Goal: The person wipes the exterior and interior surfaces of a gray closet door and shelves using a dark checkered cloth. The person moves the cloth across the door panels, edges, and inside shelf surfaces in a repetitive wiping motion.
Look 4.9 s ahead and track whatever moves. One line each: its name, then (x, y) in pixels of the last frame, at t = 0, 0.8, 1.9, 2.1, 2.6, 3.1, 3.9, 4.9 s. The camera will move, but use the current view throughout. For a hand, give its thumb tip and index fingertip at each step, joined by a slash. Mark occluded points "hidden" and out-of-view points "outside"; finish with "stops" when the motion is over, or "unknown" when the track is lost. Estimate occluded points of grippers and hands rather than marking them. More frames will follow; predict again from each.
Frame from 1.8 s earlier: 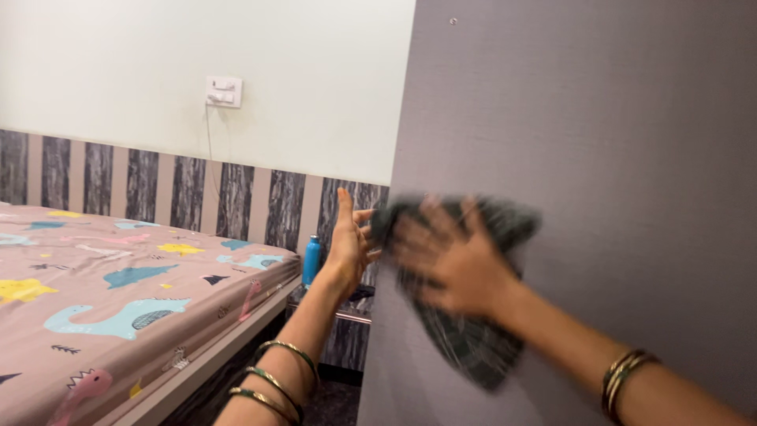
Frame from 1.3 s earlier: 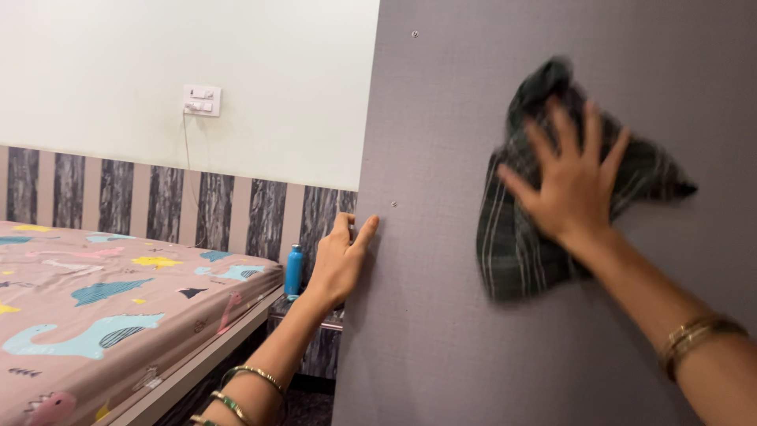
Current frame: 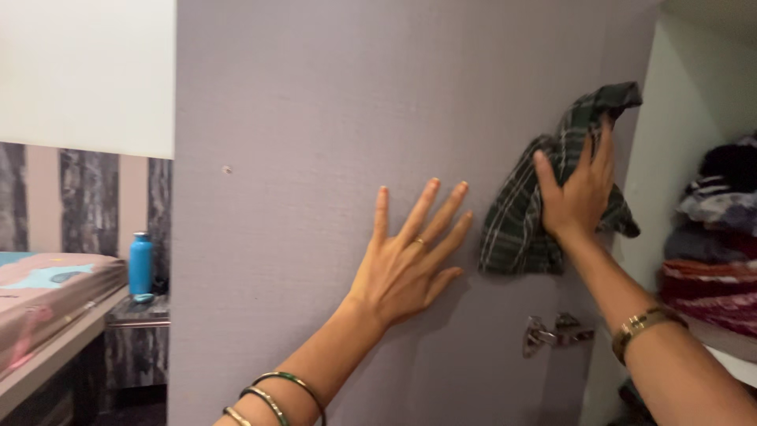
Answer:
dark green checkered cloth: (558, 189) (599, 248) (575, 269) (547, 282) (544, 343) (569, 358) (499, 353) (406, 217)
gray closet door: (396, 248) (392, 219) (396, 224) (398, 220) (386, 228) (388, 231) (364, 229) (350, 237)
left hand: (461, 273)/(470, 214) (492, 295)/(506, 237) (500, 304)/(513, 245) (504, 309)/(519, 246) (496, 309)/(513, 246) (497, 307)/(513, 242) (467, 309)/(493, 259) (189, 273)/(116, 243)
right hand: (535, 163)/(586, 139) (579, 232)/(607, 221) (565, 232)/(612, 198) (502, 264)/(547, 232) (570, 302)/(609, 308) (561, 311)/(597, 313) (458, 357)/(479, 316) (355, 205)/(385, 166)

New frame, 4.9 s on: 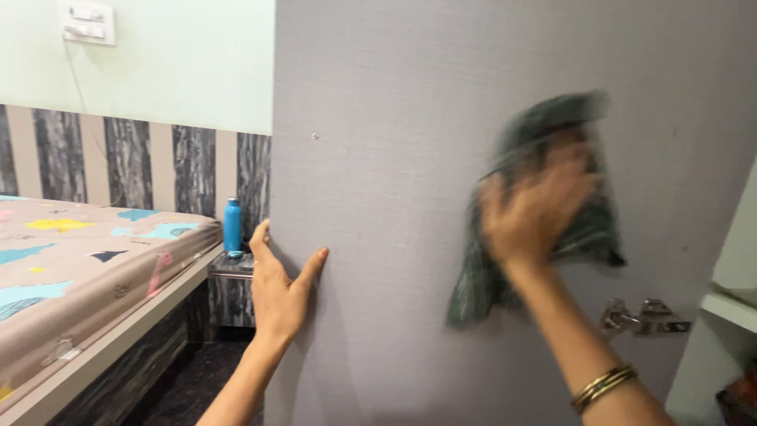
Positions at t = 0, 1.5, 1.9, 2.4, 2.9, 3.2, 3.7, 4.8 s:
dark green checkered cloth: (538, 207) (366, 284) (383, 130) (391, 286) (382, 242) (619, 171) (464, 223) (646, 282)
gray closet door: (473, 225) (442, 237) (430, 223) (453, 195) (505, 191) (509, 183) (503, 200) (498, 240)
left hand: (323, 251)/(266, 220) (223, 246)/(282, 243) (192, 246)/(272, 234) (203, 207)/(294, 201) (226, 175)/(304, 179) (255, 160)/(293, 167) (375, 239)/(343, 192) (543, 295)/(505, 236)
right hand: (480, 192)/(516, 151) (328, 323)/(298, 284) (320, 164)/(314, 109) (364, 327)/(325, 293) (345, 267)/(321, 232) (539, 147)/(585, 101) (424, 247)/(411, 198) (588, 263)/(649, 233)

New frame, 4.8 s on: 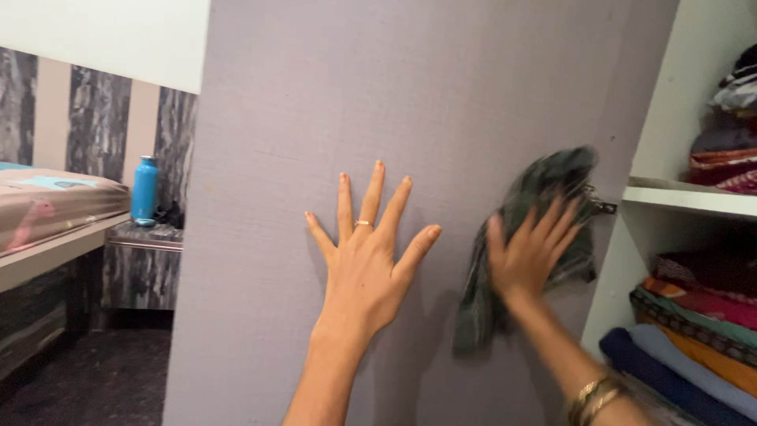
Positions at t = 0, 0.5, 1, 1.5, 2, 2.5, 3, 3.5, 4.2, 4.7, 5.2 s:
dark green checkered cloth: (530, 243) (573, 258) (556, 342) (495, 297) (424, 267) (410, 161) (319, 159) (300, 368) (327, 337) (477, 183) (409, 338)
gray closet door: (396, 183) (380, 199) (387, 188) (394, 162) (415, 151) (424, 178) (386, 208) (366, 228) (389, 226) (424, 221) (415, 221)
left hand: (436, 233)/(404, 183) (453, 272)/(432, 218) (453, 275)/(432, 218) (417, 258)/(395, 197) (210, 187)/(176, 183) (163, 196)/(208, 207) (129, 196)/(200, 206) (52, 194)/(108, 201) (118, 180)/(150, 187) (203, 196)/(211, 195) (331, 211)/(305, 198)
right hand: (484, 227)/(531, 200) (570, 223)/(598, 226) (532, 309)/(579, 288) (453, 297)/(451, 257) (376, 287)/(377, 231) (344, 163)/(363, 98) (258, 178)/(256, 119) (268, 402)/(209, 385) (300, 379)/(270, 350) (430, 177)/(457, 148) (364, 356)/(368, 320)

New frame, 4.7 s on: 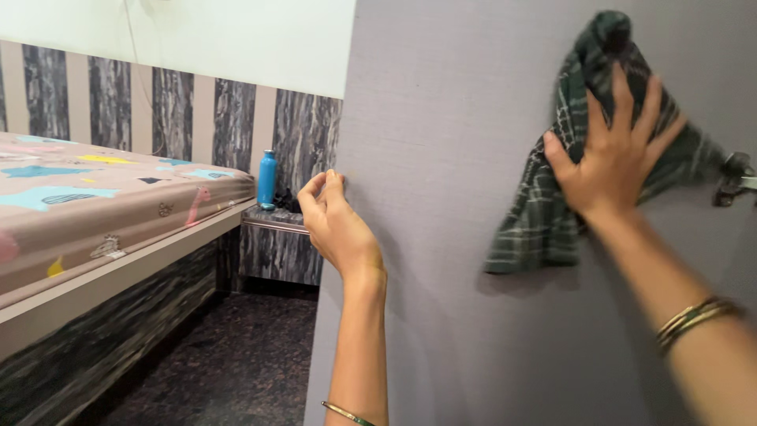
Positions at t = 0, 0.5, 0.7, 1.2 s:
dark green checkered cloth: (601, 154) (511, 317) (632, 297) (522, 251)
left hand: (328, 173)/(331, 173) (441, 185)/(413, 174) (466, 196)/(437, 180) (504, 211)/(460, 184)
right hand: (543, 149)/(576, 115) (463, 330)/(467, 296) (589, 259)/(639, 241) (483, 248)/(498, 206)

